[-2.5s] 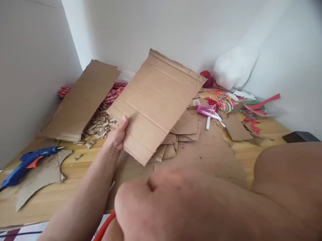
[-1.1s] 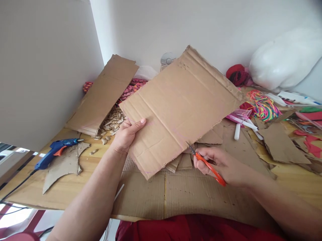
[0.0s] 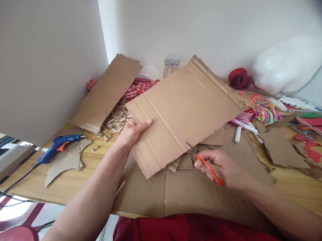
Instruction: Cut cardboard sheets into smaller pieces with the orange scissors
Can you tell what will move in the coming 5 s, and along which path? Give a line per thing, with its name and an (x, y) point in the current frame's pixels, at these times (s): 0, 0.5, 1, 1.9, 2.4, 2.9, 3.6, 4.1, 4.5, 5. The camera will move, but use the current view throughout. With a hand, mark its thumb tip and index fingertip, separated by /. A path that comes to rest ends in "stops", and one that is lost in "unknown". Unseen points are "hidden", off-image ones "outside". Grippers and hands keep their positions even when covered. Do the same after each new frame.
large creased cardboard sheet: (184, 114) (187, 118) (190, 121) (192, 120) (187, 117) (191, 119) (189, 120) (189, 116) (187, 116) (182, 108)
orange scissors: (204, 163) (206, 165) (207, 170) (210, 168) (207, 163) (208, 165) (205, 163) (204, 165) stops
left hand: (153, 122)/(152, 119) (157, 125)/(156, 118) (159, 127)/(158, 120) (163, 129)/(160, 120) (157, 125)/(157, 118) (161, 127)/(160, 119) (160, 125)/(159, 122) (161, 129)/(157, 119) (161, 129)/(157, 118) (154, 124)/(149, 113)
right hand: (193, 164)/(204, 170) (193, 164)/(206, 172) (191, 169)/(205, 178) (192, 164)/(205, 179) (198, 166)/(204, 172) (195, 161)/(209, 170) (192, 164)/(202, 170) (189, 165)/(206, 173) (188, 168)/(202, 175) (192, 165)/(205, 174)

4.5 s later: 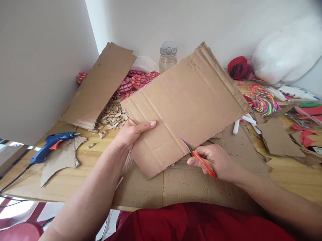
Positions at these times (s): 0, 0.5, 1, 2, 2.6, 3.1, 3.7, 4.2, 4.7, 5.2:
large creased cardboard sheet: (185, 108) (180, 100) (182, 109) (191, 116) (193, 115) (192, 116) (192, 116) (194, 109) (193, 112) (184, 118)
orange scissors: (200, 159) (203, 159) (203, 160) (209, 162) (208, 159) (207, 159) (207, 159) (205, 158) (206, 159) (241, 202)
left hand: (158, 123)/(154, 112) (151, 118)/(146, 107) (153, 121)/(150, 113) (163, 128)/(159, 119) (165, 129)/(160, 116) (165, 127)/(160, 115) (165, 128)/(160, 116) (163, 128)/(158, 113) (160, 125)/(156, 112) (154, 124)/(153, 115)
right hand: (186, 162)/(201, 168) (190, 159)/(203, 167) (191, 158)/(202, 169) (194, 157)/(205, 168) (190, 152)/(203, 166) (189, 152)/(205, 170) (189, 155)/(202, 168) (188, 158)/(197, 162) (192, 157)/(204, 168) (217, 199)/(227, 206)

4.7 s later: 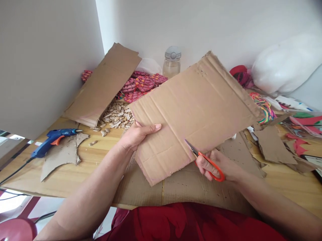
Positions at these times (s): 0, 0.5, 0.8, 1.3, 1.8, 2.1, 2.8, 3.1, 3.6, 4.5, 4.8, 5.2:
large creased cardboard sheet: (194, 116) (186, 121) (191, 141) (189, 153) (192, 157) (191, 157) (190, 158) (192, 158) (194, 160) (201, 168) stops
orange scissors: (205, 161) (236, 203) (225, 205) (232, 230) (225, 227) (226, 226) (217, 212) (213, 211) (223, 222) (229, 238) outside (228, 235)
left hand: (162, 126)/(158, 114) (158, 125)/(156, 116) (165, 142)/(162, 125) (167, 163)/(160, 138) (173, 168)/(165, 139) (174, 164)/(167, 139) (173, 162)/(168, 138) (175, 163)/(169, 138) (175, 166)/(168, 140) (173, 173)/(170, 155) (177, 175)/(173, 154) (178, 174)/(174, 154)
right hand: (192, 159)/(202, 170) (215, 199)/(223, 206) (208, 205)/(219, 213) (214, 236)/(226, 234) (209, 229)/(221, 237) (210, 220)/(218, 231) (203, 203)/(208, 221) (194, 205)/(214, 222) (203, 210)/(220, 226) unknown

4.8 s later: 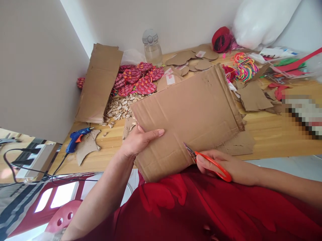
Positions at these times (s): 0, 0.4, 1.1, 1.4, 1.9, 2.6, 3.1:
orange scissors: (208, 163) (203, 156) (199, 154) (200, 153) (197, 152) (198, 155) (198, 156)
right hand: (194, 163)/(210, 172) (190, 147)/(202, 166) (186, 150)/(198, 160) (186, 143)/(197, 162) (180, 148)/(196, 158) (184, 151)/(197, 162) (185, 150)/(199, 162)

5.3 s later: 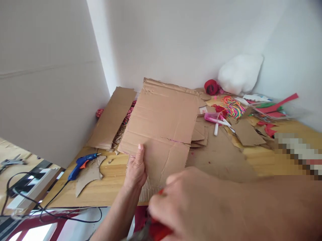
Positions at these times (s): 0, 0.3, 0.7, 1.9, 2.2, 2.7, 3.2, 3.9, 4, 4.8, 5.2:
large creased cardboard sheet: (161, 131) (159, 136) (170, 138) (143, 125) (147, 126) (152, 129) (151, 127) (151, 128) (151, 127) (153, 134) (152, 133)
orange scissors: (155, 218) (201, 176) (200, 163) (195, 181) (187, 176) (187, 173) (188, 174) (189, 173) (189, 173) (191, 173) (193, 174)
left hand: (141, 142)/(142, 139) (139, 145)/(141, 141) (150, 149)/(150, 143) (140, 144)/(136, 138) (144, 147)/(140, 141) (147, 148)/(143, 141) (148, 147)/(143, 140) (153, 150)/(146, 142) (156, 151)/(149, 142) (160, 155)/(149, 145) (161, 157)/(150, 146)
right hand: outside (188, 175)/(201, 181) (188, 163)/(191, 164) (185, 180)/(192, 188) (178, 175)/(182, 183) (178, 170)/(186, 181) (180, 170)/(188, 181) (179, 170)/(191, 180) (179, 172)/(192, 179) (179, 166)/(190, 179) (179, 168)/(189, 183)

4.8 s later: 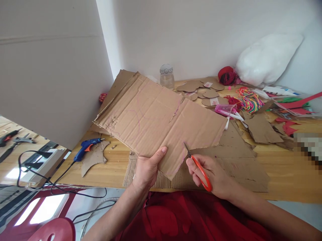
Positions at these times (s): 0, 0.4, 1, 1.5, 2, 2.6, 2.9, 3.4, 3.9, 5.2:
large creased cardboard sheet: (159, 123) (158, 122) (157, 121) (158, 122) (159, 118) (163, 125) (169, 129) (150, 114) (145, 112) (150, 119)
orange scissors: (198, 167) (199, 168) (201, 167) (199, 165) (197, 163) (199, 167) (198, 171) (212, 179) (199, 173) (194, 166)
left hand: (165, 146)/(154, 134) (167, 148)/(155, 136) (167, 149)/(155, 134) (168, 147)/(155, 133) (166, 148)/(159, 137) (164, 147)/(160, 139) (165, 149)/(161, 142) (157, 143)/(150, 134) (160, 151)/(153, 140) (167, 153)/(154, 138)
right hand: (186, 159)/(196, 173) (185, 161)/(194, 176) (186, 159)/(196, 175) (183, 160)/(197, 172) (183, 160)/(196, 171) (188, 161)/(196, 176) (188, 172)/(198, 180) (202, 174)/(207, 186) (192, 167)/(200, 179) (187, 164)/(194, 172)

